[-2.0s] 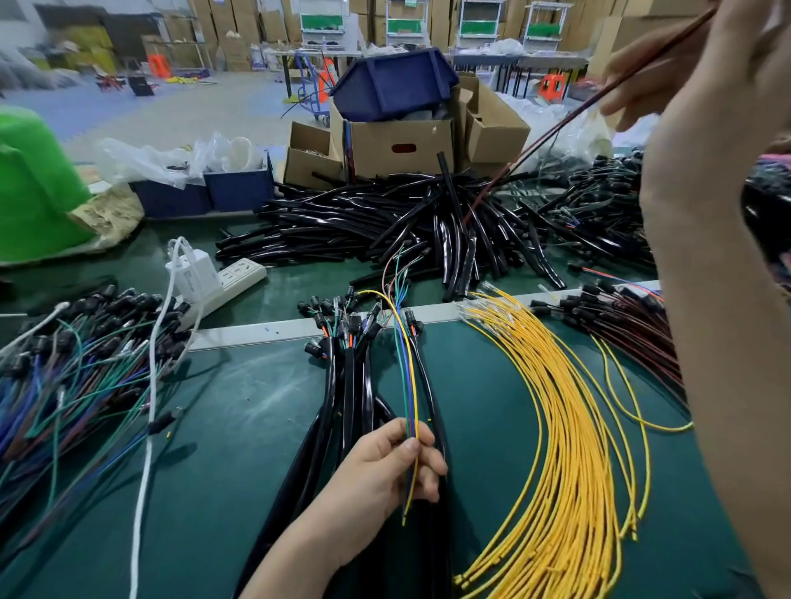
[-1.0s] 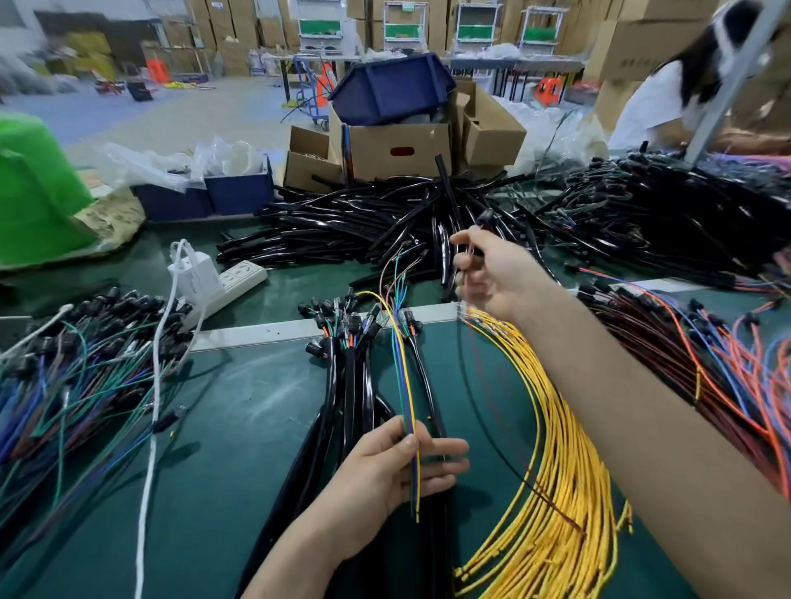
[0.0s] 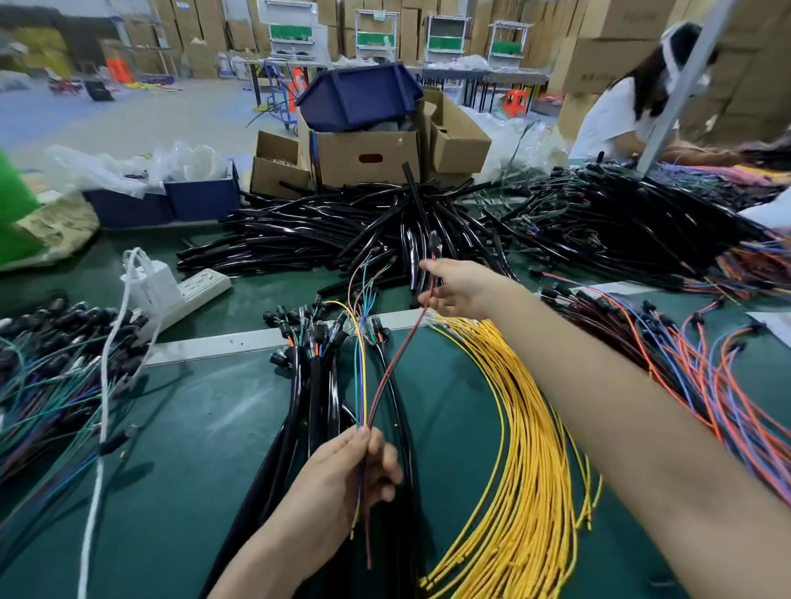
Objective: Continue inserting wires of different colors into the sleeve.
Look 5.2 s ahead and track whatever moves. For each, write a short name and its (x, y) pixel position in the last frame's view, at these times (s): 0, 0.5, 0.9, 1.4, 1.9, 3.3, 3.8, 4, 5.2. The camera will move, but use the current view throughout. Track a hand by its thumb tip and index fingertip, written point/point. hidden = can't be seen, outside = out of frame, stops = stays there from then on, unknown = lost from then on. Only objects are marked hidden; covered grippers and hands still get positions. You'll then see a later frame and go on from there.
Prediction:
bundle of yellow, blue and green wires: (361, 377) (371, 384) (372, 383) (370, 383) (369, 383) (421, 375) (429, 381) stops
red and black wire pair: (381, 389) (390, 379) (388, 381) (385, 378) (380, 400) (486, 387) (497, 391) (497, 389) (504, 408)
orange and blue wire pair: hidden hidden hidden (600, 212) (395, 354) (415, 366) (422, 369) (421, 369) (413, 369)
left hand: (376, 432)/(380, 452) (389, 457)/(407, 445) (388, 457)/(405, 446) (386, 444)/(399, 451) (385, 440)/(404, 447) (301, 424)/(314, 419) (303, 395)/(319, 378) (302, 400)/(313, 376) (354, 420)/(363, 393)
right hand: (428, 262)/(420, 269) (632, 322)/(647, 316) (653, 329)/(657, 325) (642, 68)/(629, 73) (382, 316)/(379, 325) (356, 442)/(347, 407) (385, 417)/(375, 390) (378, 424)/(369, 395) (378, 429)/(363, 403)

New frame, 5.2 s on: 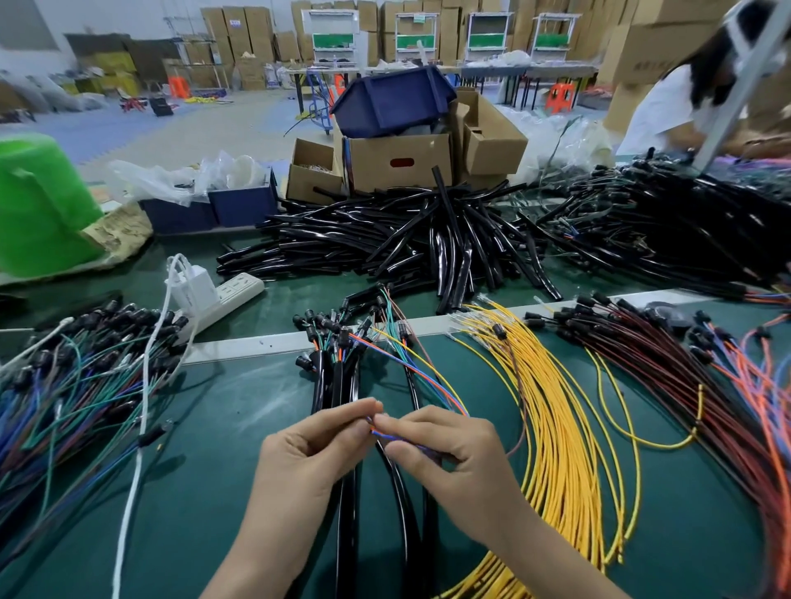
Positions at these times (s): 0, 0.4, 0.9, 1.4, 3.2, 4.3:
bundle of yellow, blue and green wires: (445, 395) (450, 396) (443, 395) (438, 390) (444, 374) (465, 393)
orange and blue wire pair: (428, 380) (433, 381) (424, 379) (419, 377) (434, 368) (448, 382)
glossy black sleeve: hidden hidden hidden hidden (266, 479) (233, 526)
left hand: (367, 430)/(377, 402) (345, 416)/(366, 397) (362, 440)/(377, 406) (370, 421)/(394, 417) (367, 367)/(387, 335) (403, 463)/(415, 475)
right hand: (390, 440)/(377, 413) (401, 428)/(385, 411) (398, 430)/(392, 433) (399, 436)/(399, 436) (426, 407)/(429, 409) (418, 449)/(407, 444)

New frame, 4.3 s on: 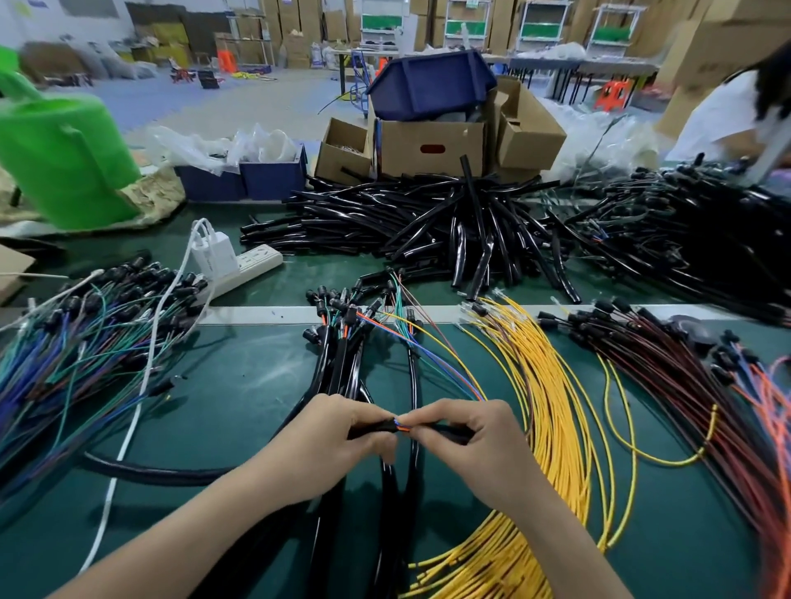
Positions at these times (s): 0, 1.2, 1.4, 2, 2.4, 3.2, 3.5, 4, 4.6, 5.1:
bundle of yellow, blue and green wires: (460, 380) (458, 382) (460, 384) (458, 382) (458, 381) (458, 381) (434, 438) (370, 348) (323, 270) (350, 321)
orange and blue wire pair: (445, 368) (437, 367) (439, 370) (439, 369) (436, 366) (435, 367) (427, 360) (370, 350) (323, 266) (347, 320)
glossy black sleeve: (222, 475) (225, 535) (174, 500) (203, 474) (245, 452) (269, 461) (234, 488) (213, 447) (144, 433) (245, 362)
left hand: (391, 442)/(401, 454) (399, 447)/(407, 469) (407, 462)/(400, 495) (412, 469)/(412, 471) (412, 456)/(411, 470) (444, 445)/(429, 454) (414, 450)/(380, 463) (329, 358)/(309, 404) (289, 294)/(281, 332) (298, 351)/(311, 362)
right hand: (407, 429)/(396, 422) (409, 443)/(402, 440) (407, 459)/(401, 458) (419, 451)/(413, 448) (418, 444)/(418, 440) (428, 405)/(404, 395) (452, 383)/(434, 381) (401, 282)/(389, 305) (335, 200)/(348, 244) (384, 261)/(374, 282)

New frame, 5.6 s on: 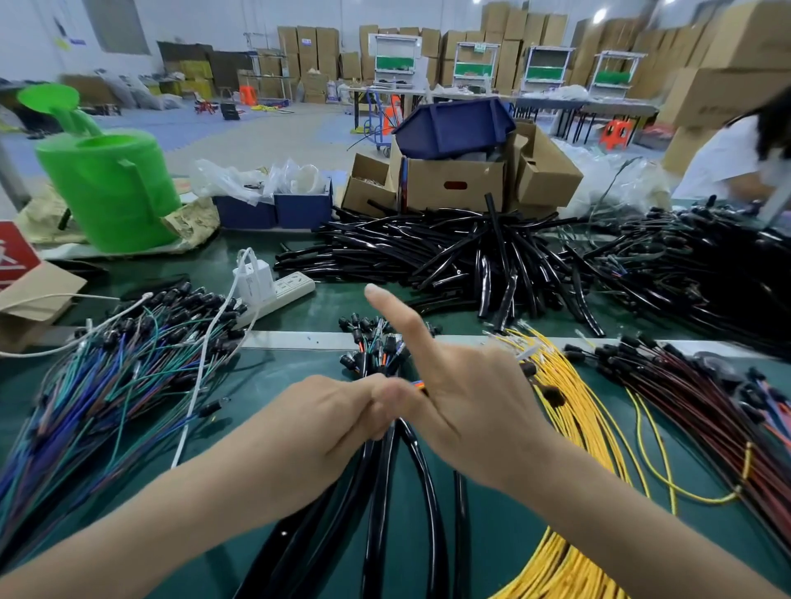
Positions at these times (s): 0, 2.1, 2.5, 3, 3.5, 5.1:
glossy black sleeve: (321, 432) (446, 467) stops
bundle of blue, green and brown wires: hidden hidden hidden (65, 406) (94, 288) (390, 505)
green wire with black connectors: hidden hidden hidden hidden (142, 327) outside
left hand: (397, 406)/(392, 435) (355, 564)/(385, 551) (125, 479)/(120, 459) (57, 408)/(56, 411) (57, 257)/(105, 245) (14, 317)/(36, 276)
right hand: (374, 380)/(368, 274) (407, 395)/(402, 381) (326, 468)/(327, 469) (341, 456)/(340, 461) (356, 430)/(350, 478) (401, 407)/(397, 387)

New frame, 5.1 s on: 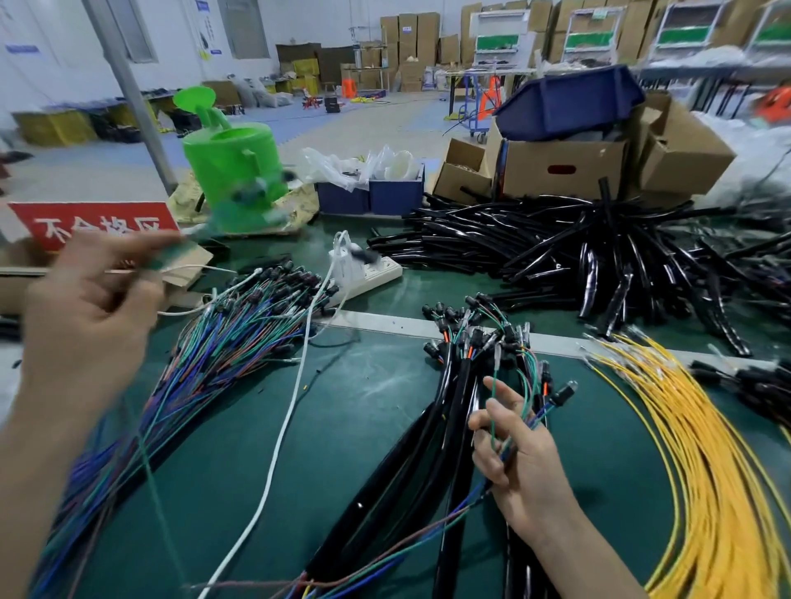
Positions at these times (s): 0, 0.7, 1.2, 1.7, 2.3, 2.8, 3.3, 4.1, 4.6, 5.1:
bundle of blue, green and brown wires: (467, 504) (478, 504) (478, 479) (494, 370) (502, 381) (489, 380) (481, 377) (498, 379) stops
green wire with black connectors: (142, 321) (223, 316) hidden hidden hidden hidden hidden hidden hidden hidden
single yellow wire: hidden hidden hidden hidden hidden (641, 420) (623, 392) (507, 337) (504, 371) (505, 371)
left hand: (162, 279)/(179, 246) (199, 325)/(217, 301) (407, 546)/(432, 507) (453, 467)/(448, 493) (496, 415)/(514, 438) (501, 415)/(506, 437) (485, 410)/(494, 435) (497, 421)/(518, 437) (494, 421)/(507, 439) (489, 416)/(512, 433)
right hand: (487, 404)/(483, 382) (492, 401)/(501, 439) (524, 372)/(530, 421) (571, 189)/(557, 228) (650, 390)/(641, 383) (635, 383)/(630, 384) (610, 271)/(606, 291) (521, 261)/(511, 245) (769, 398)/(763, 379) outside

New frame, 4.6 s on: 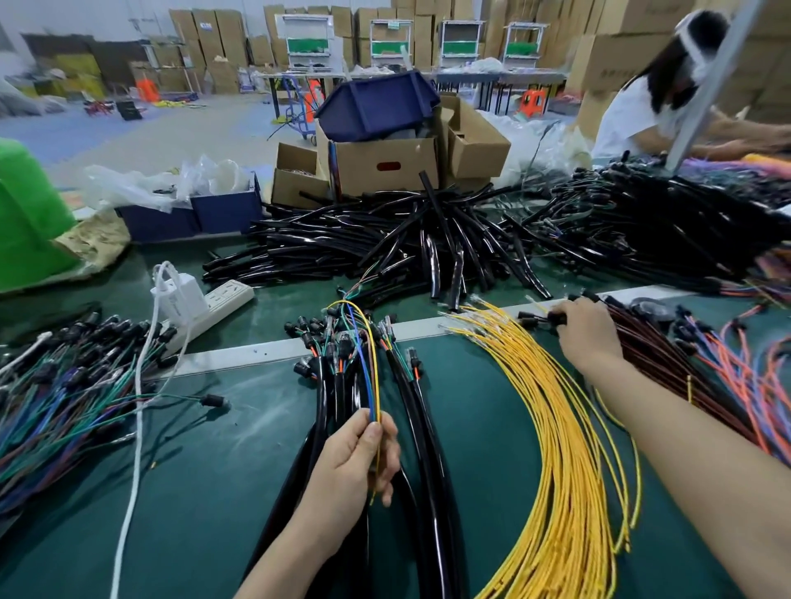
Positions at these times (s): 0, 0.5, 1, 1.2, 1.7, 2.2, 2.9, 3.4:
bundle of blue, green and brown wires: (367, 383) (369, 383) (360, 382) (349, 377) (361, 382) (378, 386) (352, 386) (338, 393)
single yellow wire: (376, 371) (377, 370) (369, 372) (358, 370) (367, 376) (386, 386) (362, 383) (351, 398)
red and black wire pair: hidden (635, 199) (449, 354) (462, 383) (393, 358) (444, 388) (394, 381) (396, 381)
left hand: (378, 423)/(393, 436) (373, 419)/(397, 427) (376, 422)/(389, 430) (368, 414)/(384, 418) (380, 424)/(398, 431) (399, 425)/(413, 446) (383, 423)/(386, 434) (368, 421)/(373, 429)
right hand: (569, 327)/(562, 313) (620, 151)/(631, 150) (561, 168)/(531, 189) (517, 239)/(487, 263) (443, 263)/(438, 269) (440, 253)/(431, 274) (392, 340)/(404, 366) (393, 330)/(397, 350)

